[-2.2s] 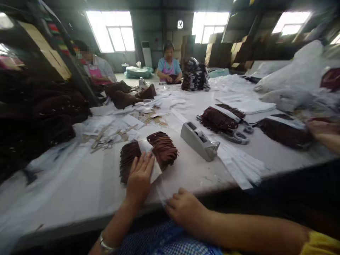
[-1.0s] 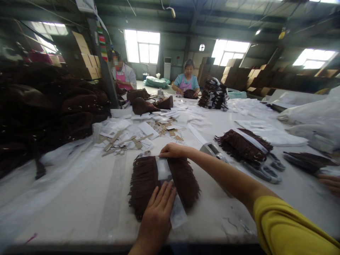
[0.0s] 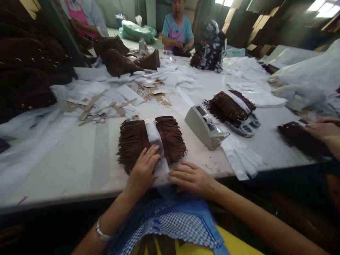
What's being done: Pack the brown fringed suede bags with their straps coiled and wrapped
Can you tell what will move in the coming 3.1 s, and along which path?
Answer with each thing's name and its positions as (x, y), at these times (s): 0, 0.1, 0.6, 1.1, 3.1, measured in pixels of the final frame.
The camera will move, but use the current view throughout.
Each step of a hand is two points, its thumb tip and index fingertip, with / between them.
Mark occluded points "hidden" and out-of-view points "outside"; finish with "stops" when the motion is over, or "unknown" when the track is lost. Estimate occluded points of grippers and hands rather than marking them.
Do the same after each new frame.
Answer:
brown fringed suede bag with wrapped strap: (151, 143) (153, 142) (154, 145) (153, 145) (148, 149)
left hand: (152, 166)/(161, 158) (153, 166)/(161, 158) (157, 168)/(162, 159) (159, 170)/(163, 158) (151, 176)/(148, 160)
right hand: (179, 190)/(170, 181) (179, 186)/(167, 182) (167, 198)/(160, 197) (170, 216)/(164, 215) (154, 144)/(148, 140)

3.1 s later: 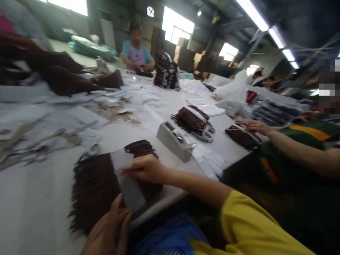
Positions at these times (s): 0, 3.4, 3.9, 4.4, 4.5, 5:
piece of clear tape: hidden hidden (199, 150) (198, 152) (195, 153) (132, 154)
right hand: (124, 175)/(116, 172) (193, 140)/(190, 141) (203, 147)/(199, 150) (202, 154)/(198, 153) (201, 155)/(195, 155) (135, 159)/(133, 160)

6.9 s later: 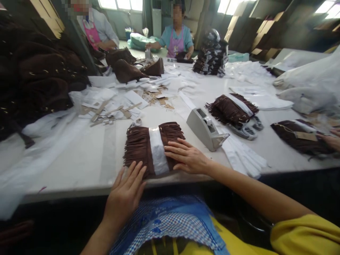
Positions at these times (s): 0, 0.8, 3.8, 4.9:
brown fringed suede bag with wrapped strap: (155, 149) (157, 151) hidden (237, 74)
brown fringed suede bag with long strap: hidden hidden (49, 88) (60, 15)
left hand: (143, 185)/(147, 170) (128, 173)/(127, 164) (40, 79)/(38, 79) outside
right hand: (175, 166)/(166, 153) (172, 122)/(168, 121) unknown

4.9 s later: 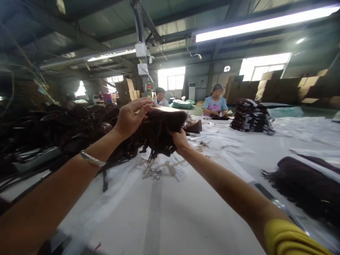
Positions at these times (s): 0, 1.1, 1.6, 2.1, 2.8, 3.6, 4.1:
brown fringed suede bag with long strap: (165, 127) (212, 154) (208, 158) (213, 167) (212, 172) (211, 167) (208, 162)
right hand: (164, 127)/(165, 125) (220, 146)/(215, 148) (215, 151)/(214, 156) outside outside (158, 251)/(150, 242) (161, 218)/(164, 232)

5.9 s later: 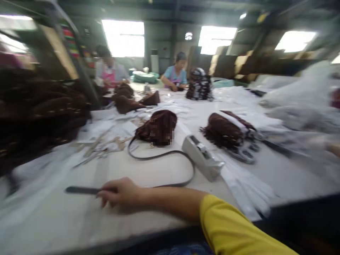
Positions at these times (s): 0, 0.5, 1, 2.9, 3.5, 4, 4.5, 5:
brown fringed suede bag with long strap: (158, 127) (157, 128) (156, 128) hidden (124, 152) (136, 145) (139, 142) (134, 142)

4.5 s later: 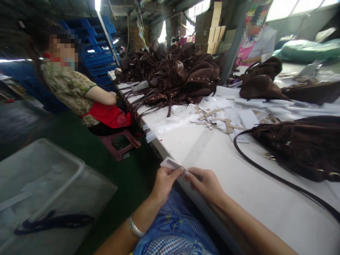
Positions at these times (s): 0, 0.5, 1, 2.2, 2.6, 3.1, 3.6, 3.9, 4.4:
brown fringed suede bag with long strap: (300, 147) (305, 144) (302, 144) (322, 149) (321, 147) (318, 148) (311, 149) (308, 149) (316, 146)
clear plastic strap sleeve: (172, 165) (156, 158) (155, 160) (177, 179) (168, 173) (177, 163) (193, 157) (196, 153) (199, 153)
left hand: (183, 167)/(184, 168) (169, 160)/(169, 158) (170, 172)/(173, 164) (180, 176)/(180, 182) (171, 172)/(171, 175) (181, 162)/(176, 169) (198, 156)/(191, 162) (205, 152)/(195, 159) (208, 151)/(195, 155)
right hand: (186, 172)/(185, 180) (195, 177)/(186, 157) (187, 172)/(185, 176) (187, 175)/(183, 174) (195, 181)/(192, 184) (196, 164)/(194, 166) (205, 158)/(200, 158) (225, 156)/(222, 156) (236, 154)/(228, 152)

